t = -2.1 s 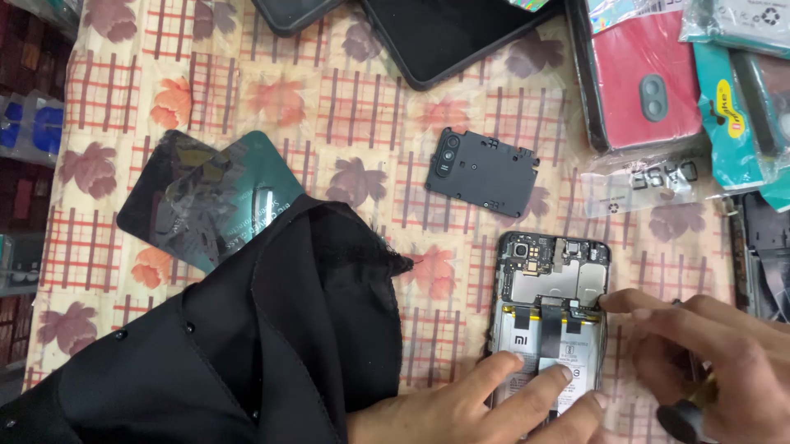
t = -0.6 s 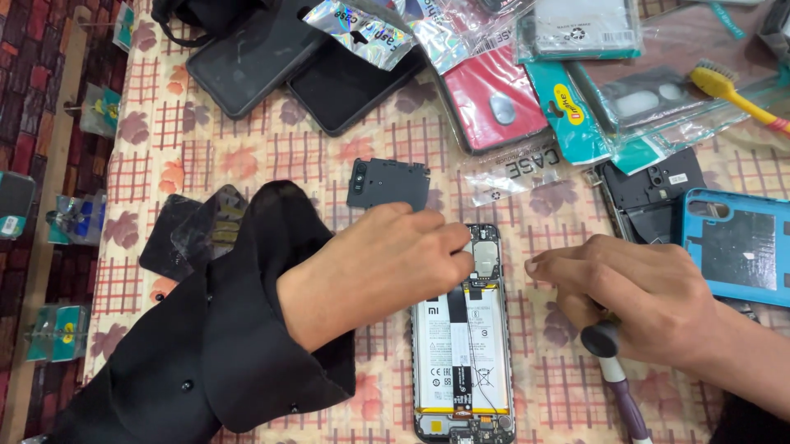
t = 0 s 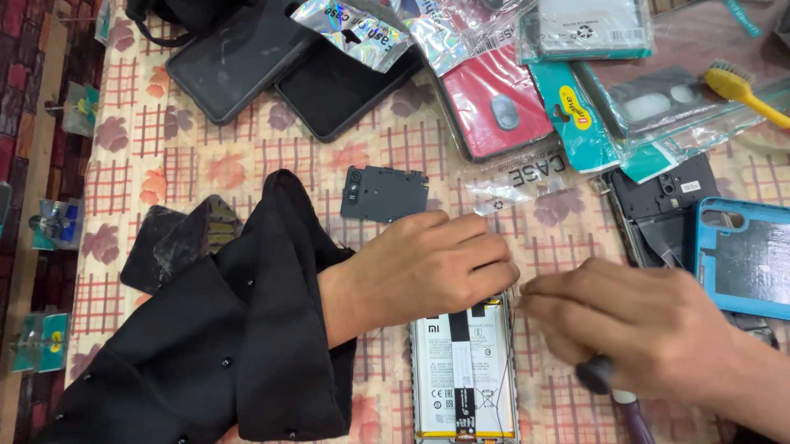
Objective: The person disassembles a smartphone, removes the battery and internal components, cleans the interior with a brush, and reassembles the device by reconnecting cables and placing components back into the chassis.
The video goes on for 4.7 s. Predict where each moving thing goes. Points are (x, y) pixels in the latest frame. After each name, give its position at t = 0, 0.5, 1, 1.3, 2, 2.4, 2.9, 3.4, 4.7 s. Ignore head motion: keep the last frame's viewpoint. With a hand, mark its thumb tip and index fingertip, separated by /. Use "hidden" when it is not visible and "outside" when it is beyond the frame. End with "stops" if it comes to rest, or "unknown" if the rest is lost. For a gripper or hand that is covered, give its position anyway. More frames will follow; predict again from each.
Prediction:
green and black precision screwdriver: (596, 372) (576, 380) (573, 382) (572, 389) (570, 394) (571, 394) (563, 392) (557, 393) (557, 398)
left hand: (485, 280)/(494, 275) (494, 281)/(500, 268) (499, 267)/(498, 250) (497, 271)/(495, 254) (493, 281)/(491, 249) (493, 278)/(492, 251) (488, 279)/(487, 249) (491, 284)/(487, 250) (493, 284)/(497, 248)
right hand: (555, 317)/(544, 303) (552, 333)/(528, 283) (548, 334)/(513, 290) (555, 342)/(513, 296) (557, 343)/(514, 298) (568, 349)/(517, 298) (560, 367)/(512, 297) (564, 377)/(511, 300) (558, 359)/(516, 302)

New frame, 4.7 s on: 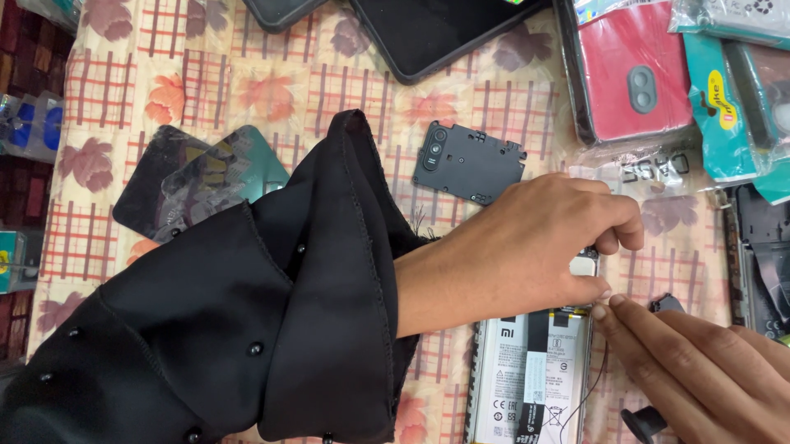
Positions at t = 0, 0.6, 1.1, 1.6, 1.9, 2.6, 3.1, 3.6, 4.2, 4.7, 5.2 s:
green and black precision screwdriver: (644, 422) (644, 422) (646, 411) (725, 354) (758, 330) (718, 344) (718, 327) outside (787, 387) (753, 420) outside
black motherboard cover with camera lenses: (468, 163) (468, 163) (468, 163) (468, 163) (468, 163) (468, 163) (468, 163) (468, 163) (468, 163) (481, 184) (551, 269)
thin black antenna cable: (597, 376) (599, 377) (590, 376) (577, 376) stops
left hand: (601, 289)/(620, 250) (597, 284)/(621, 249) (598, 291)/(623, 248) (598, 287)/(623, 256) (601, 282)/(627, 253) (600, 280)/(623, 252) (598, 281)/(623, 251) (565, 266)/(639, 258) (566, 287)/(589, 235) (451, 233)/(478, 144) (531, 333)/(536, 238)

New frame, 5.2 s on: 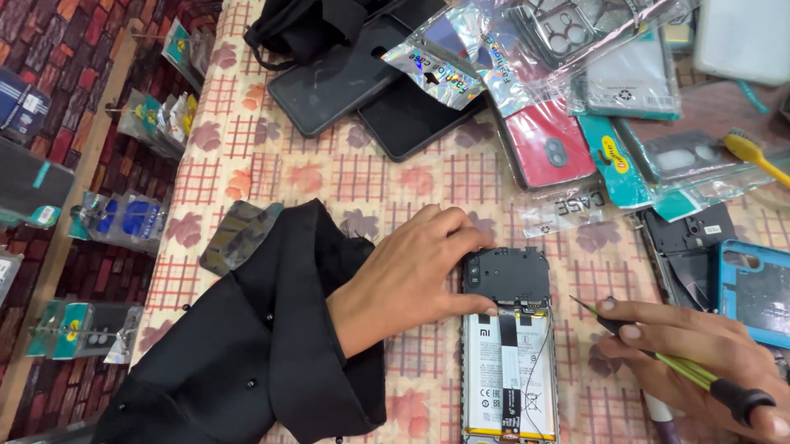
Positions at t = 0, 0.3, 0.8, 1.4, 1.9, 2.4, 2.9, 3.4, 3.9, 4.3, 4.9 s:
green and black precision screwdriver: (673, 359) (676, 361) (679, 355) (643, 315) (608, 323) (576, 293) (566, 342) (589, 313) (589, 291) (578, 317) (595, 297)
left hand: (491, 314)/(486, 247) (496, 322)/(497, 250) (499, 311)/(501, 251) (503, 303)/(505, 256) stops
right hand: (667, 379)/(643, 337) (621, 358)/(639, 329) (637, 359)/(648, 321) (637, 335)/(612, 303) (660, 325)/(586, 307) (601, 293)/(580, 271) (587, 352)/(555, 305) (572, 343)/(588, 305) (590, 333)/(639, 288) (585, 344)/(598, 294) (585, 344)/(572, 298)

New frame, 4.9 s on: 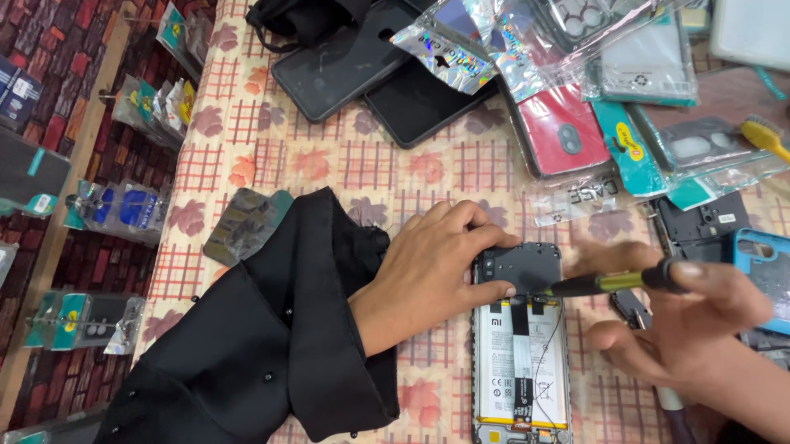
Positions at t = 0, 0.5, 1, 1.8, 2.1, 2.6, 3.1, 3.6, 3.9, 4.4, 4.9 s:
green and black precision screwdriver: (605, 284) (629, 253) (590, 264) (554, 240) (553, 256) (563, 254) (562, 261) (586, 258) (570, 266) (607, 252) (588, 252)
left hand: (508, 296)/(512, 245) (509, 300)/(510, 246) (509, 297)/(508, 244) (509, 296)/(509, 244) (510, 293)/(509, 241) (505, 301)/(508, 242) (493, 301)/(506, 243) (495, 299)/(503, 232) (499, 302)/(500, 241) (500, 294)/(514, 226) (503, 301)/(490, 245)
right hand: (594, 331)/(582, 285) (589, 279)/(598, 251) (570, 275)/(617, 258) (538, 273)/(587, 220) (531, 299)/(560, 240) (554, 270)/(604, 238) (542, 266)/(614, 242) (538, 278)/(626, 233) (541, 286)/(598, 245) (558, 262)/(663, 240) (550, 268)/(638, 245)

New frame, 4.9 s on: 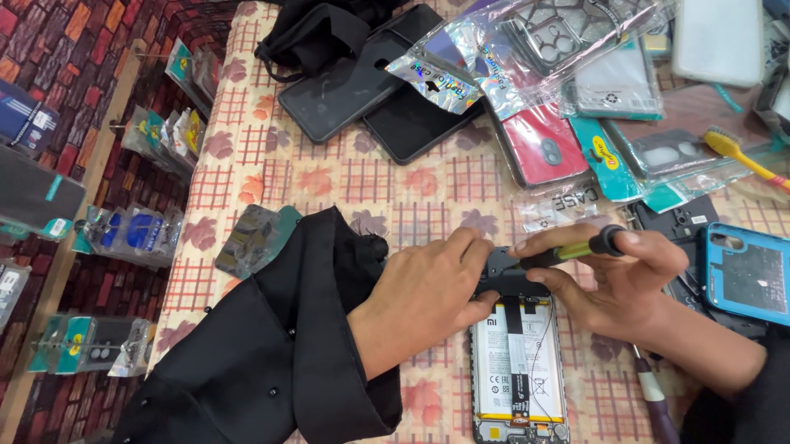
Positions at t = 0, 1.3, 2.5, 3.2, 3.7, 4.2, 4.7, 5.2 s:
green and black precision screwdriver: (564, 253) (538, 252) (603, 272) (582, 280) (579, 286) (579, 290) (576, 282) (574, 285)
right hand: (533, 271)/(604, 243) (545, 271)/(591, 235) (579, 294)/(658, 253) (561, 295)/(633, 261) (565, 300)/(627, 273) (564, 306)/(622, 275) (575, 300)/(625, 275) (570, 298)/(632, 264)

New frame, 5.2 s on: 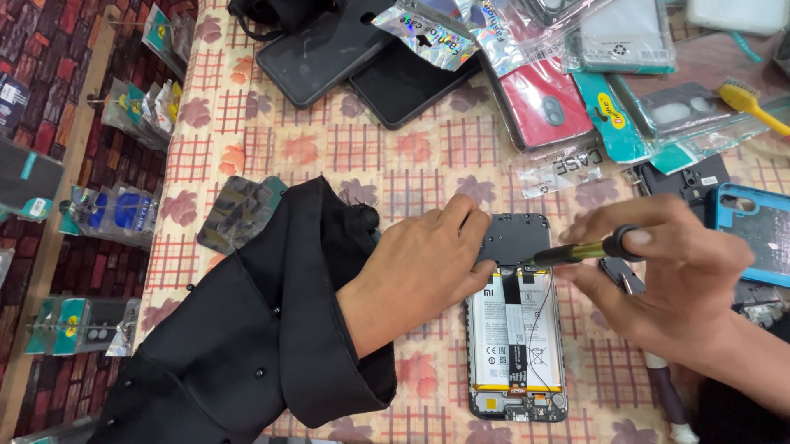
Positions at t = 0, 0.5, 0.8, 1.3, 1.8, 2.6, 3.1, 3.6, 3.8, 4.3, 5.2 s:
green and black precision screwdriver: (578, 252) (576, 236) (579, 239) (587, 233) (593, 242) (681, 268) (625, 251) (667, 292) (656, 293) (673, 295) (668, 300)
black motherboard cover with camera lenses: (512, 239) (515, 236) (515, 236) (515, 236) (514, 236) (514, 231) (427, 160) (412, 161) stops
left hand: (489, 271)/(471, 225) (484, 265)/(469, 226) (481, 261)/(470, 219) (477, 260)/(470, 218) (458, 252)/(470, 214) (461, 240)/(476, 208) (394, 180)/(389, 156) (503, 278)/(504, 243) (496, 275)/(504, 244) (477, 261)/(505, 240) (478, 264)/(502, 243)
right hand: (573, 266)/(642, 227) (572, 265)/(645, 217) (576, 272)/(644, 223) (578, 259)/(647, 216) (572, 268)/(657, 213) (624, 295)/(687, 218) (636, 269)/(621, 246) (629, 291)/(616, 275) (616, 296)/(601, 286) (638, 306)/(604, 298) (642, 308)/(601, 303)

